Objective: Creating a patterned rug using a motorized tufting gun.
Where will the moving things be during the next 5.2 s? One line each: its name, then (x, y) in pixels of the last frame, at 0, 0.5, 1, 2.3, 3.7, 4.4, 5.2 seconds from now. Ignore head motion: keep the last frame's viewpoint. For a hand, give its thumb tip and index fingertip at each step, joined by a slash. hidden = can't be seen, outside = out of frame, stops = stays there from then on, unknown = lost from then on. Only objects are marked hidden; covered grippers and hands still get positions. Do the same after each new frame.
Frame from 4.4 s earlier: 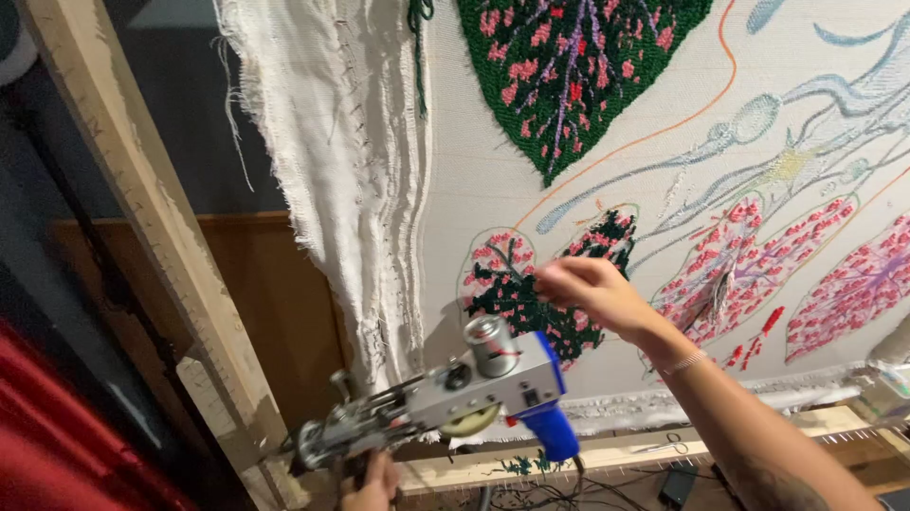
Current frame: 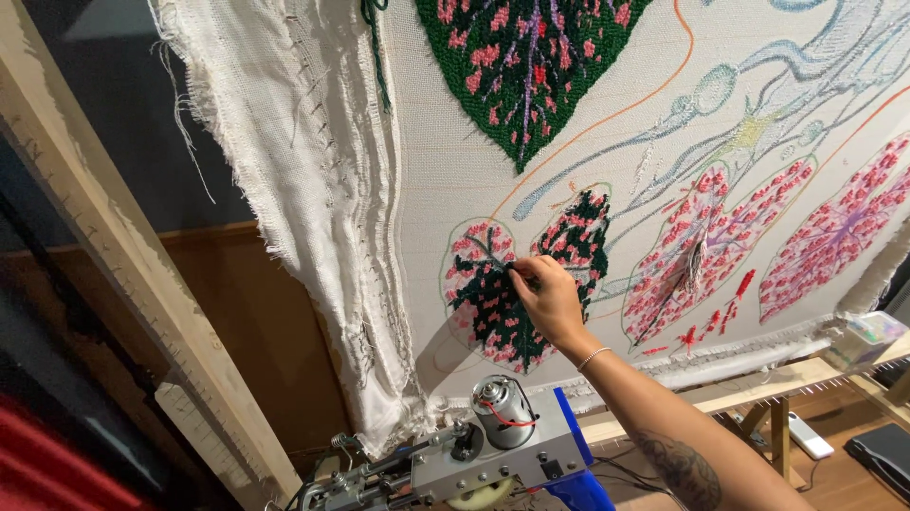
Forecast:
silver and blue tufting gun: hidden hidden (496, 420) (674, 361) (625, 351) (634, 359) (702, 396)
dark green yarn strand: hidden hidden hidden (588, 421) (575, 402) (601, 416) (639, 437)
right hand: (512, 274)/(518, 268) (517, 284)/(526, 277) (569, 346)/(537, 373) (703, 444)/(695, 433) (638, 428)/(632, 413) (647, 434)/(646, 417) (733, 490)/(720, 453)

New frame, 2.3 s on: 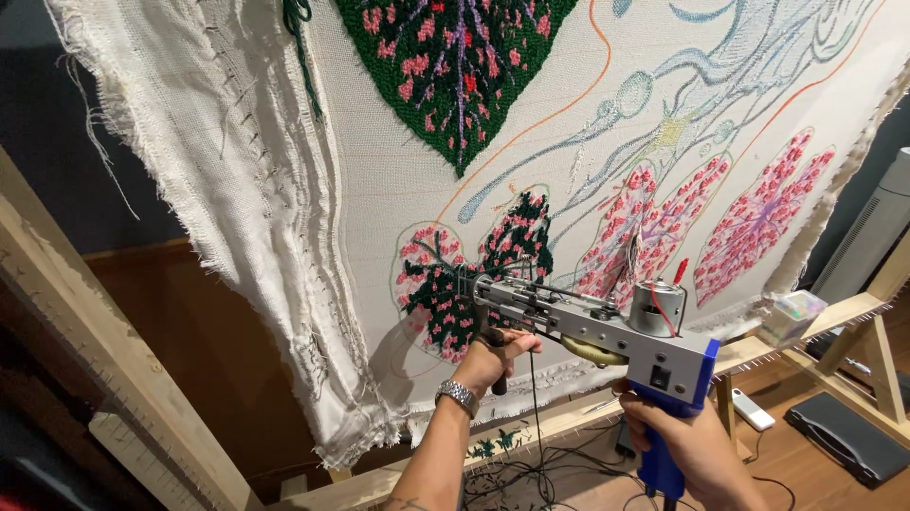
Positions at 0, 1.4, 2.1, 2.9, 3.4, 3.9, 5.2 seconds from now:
silver and blue tufting gun: (604, 334) (566, 331) (574, 337) (631, 364) (643, 366) (648, 372) (681, 358)
dark green yarn strand: (535, 397) (527, 381) (549, 390) (580, 403) (591, 401) (566, 402) (596, 419)
left hand: (532, 337)/(536, 343) (515, 325)/(506, 333) (515, 321)/(517, 328) (559, 349)/(552, 345) (563, 351)/(564, 341) (568, 354)/(577, 357) (572, 368)/(582, 364)
right hand: (628, 402)/(623, 395) (575, 397)/(571, 384) (583, 400)/(583, 386) (659, 443)/(649, 413) (667, 443)/(658, 421) (674, 454)/(664, 428) (726, 444)/(697, 419)

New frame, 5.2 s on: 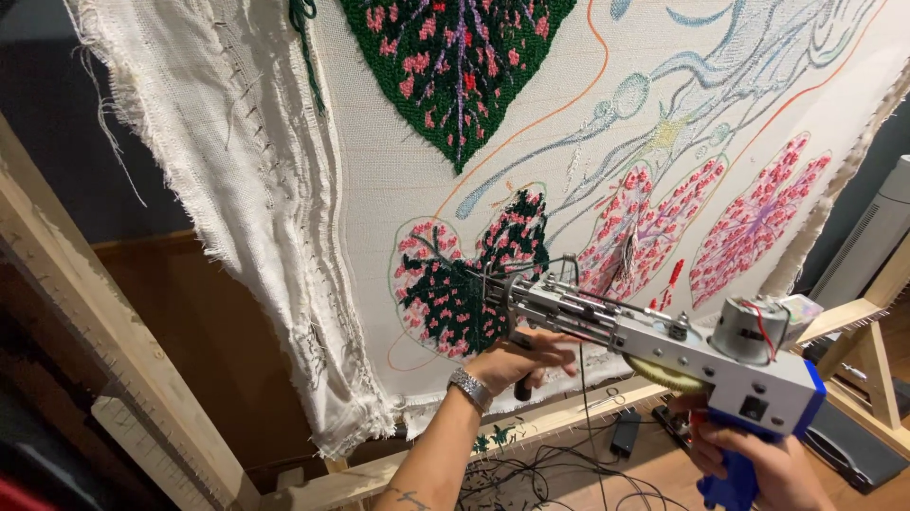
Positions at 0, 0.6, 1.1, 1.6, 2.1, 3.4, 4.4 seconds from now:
silver and blue tufting gun: (671, 352) (644, 304) (653, 296) (652, 295) (678, 311) (656, 343) (469, 281)
dark green yarn strand: (586, 405) (557, 391) (564, 395) (560, 395) (585, 383) (585, 383) (477, 388)
left hand: (566, 360)/(576, 357) (539, 339)/(555, 332) (553, 334)/(567, 330) (555, 328)/(569, 329) (505, 312)/(494, 282) (548, 360)/(546, 333) (399, 327)/(423, 318)
right hand: (713, 435)/(686, 411) (692, 369)/(661, 352) (701, 362)/(665, 355) (697, 361)/(658, 347) (713, 387)/(686, 370) (699, 419)/(674, 396) (560, 456)/(571, 457)

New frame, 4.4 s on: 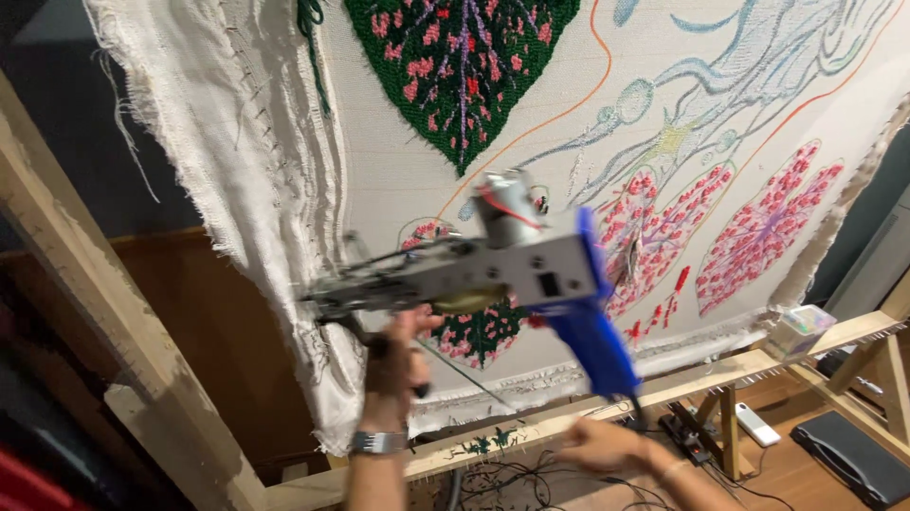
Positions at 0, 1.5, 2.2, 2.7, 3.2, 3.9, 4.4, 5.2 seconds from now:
silver and blue tufting gun: (469, 275) (408, 331) (588, 322) (585, 328) (566, 315) (510, 303) (513, 304) (524, 309)
dark green yarn strand: (476, 383) (372, 442) (456, 409) (515, 386) (490, 376) (480, 360) (480, 362) (476, 367)
left hand: (398, 318)/(423, 311) (330, 388)/(347, 376) (498, 336)/(504, 328) (483, 324)/(498, 331) (471, 316)/(487, 327) (452, 291)/(467, 309) stops
right hand: (558, 455)/(569, 456) (518, 320)/(502, 300) (623, 402)/(611, 390) (612, 398)/(604, 383) (587, 383)/(583, 369) (524, 364)/(528, 356) (526, 367)/(527, 356) (533, 371)/(543, 351)

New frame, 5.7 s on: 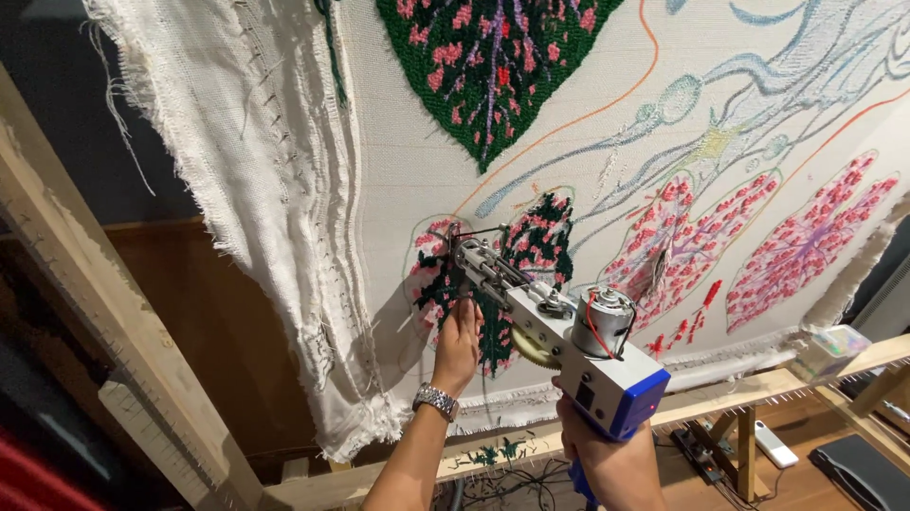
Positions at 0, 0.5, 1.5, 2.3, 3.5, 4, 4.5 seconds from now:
silver and blue tufting gun: (547, 326) (605, 346) (591, 345) (562, 324) (551, 329) (564, 332) (560, 326)
dark green yarn strand: (485, 397) (516, 401) (504, 412) (510, 391) (500, 385) (504, 386) (496, 382)
left hand: (466, 302)/(481, 323) (529, 344)/(535, 343) (523, 359)/(515, 362) (523, 337)/(521, 331) (513, 326)/(503, 314) (513, 323)/(505, 315) (512, 315)/(510, 314)
right hand: (563, 405)/(562, 386) (625, 433)/(627, 401) (616, 429)/(609, 411) (580, 395)/(577, 383) (576, 407)/(577, 391) (589, 408)/(594, 384) (584, 398)/(587, 377)

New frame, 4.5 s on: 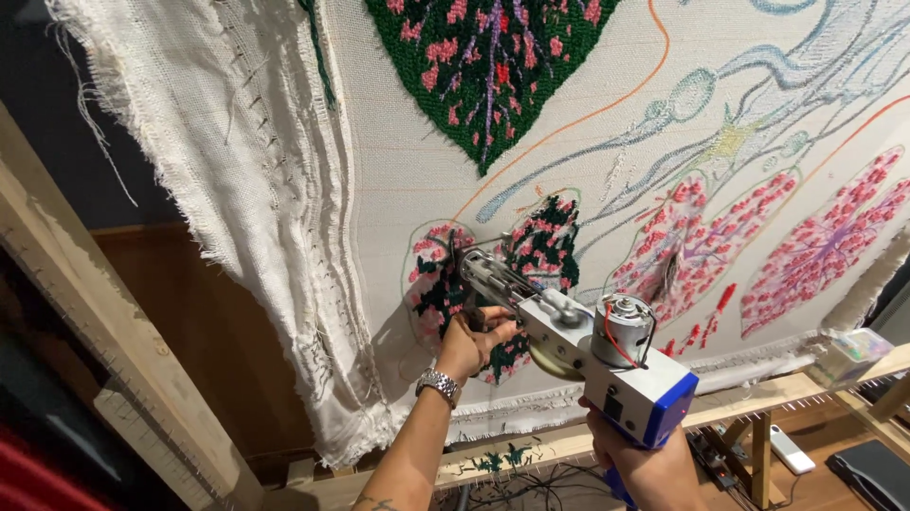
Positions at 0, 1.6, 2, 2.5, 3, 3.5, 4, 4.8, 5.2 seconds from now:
silver and blue tufting gun: (563, 335) (665, 368) (657, 369) (657, 374) (656, 379) (651, 380) (643, 371) (610, 351) (599, 342)
dark green yarn strand: (492, 400) (562, 418) (562, 418) (562, 418) (562, 418) (562, 418) (562, 418) (519, 409) (513, 399)
left hand: (513, 322)/(512, 321) (473, 267)/(452, 269) (457, 269)/(451, 272) (460, 256)/(451, 260) (464, 260)/(448, 257) (449, 264)/(438, 263) (515, 331)/(512, 327) (543, 350)/(537, 354) (538, 344)/(534, 345)
right hand: (588, 414)/(591, 391) (672, 455)/(660, 424) (668, 464)/(656, 432) unknown

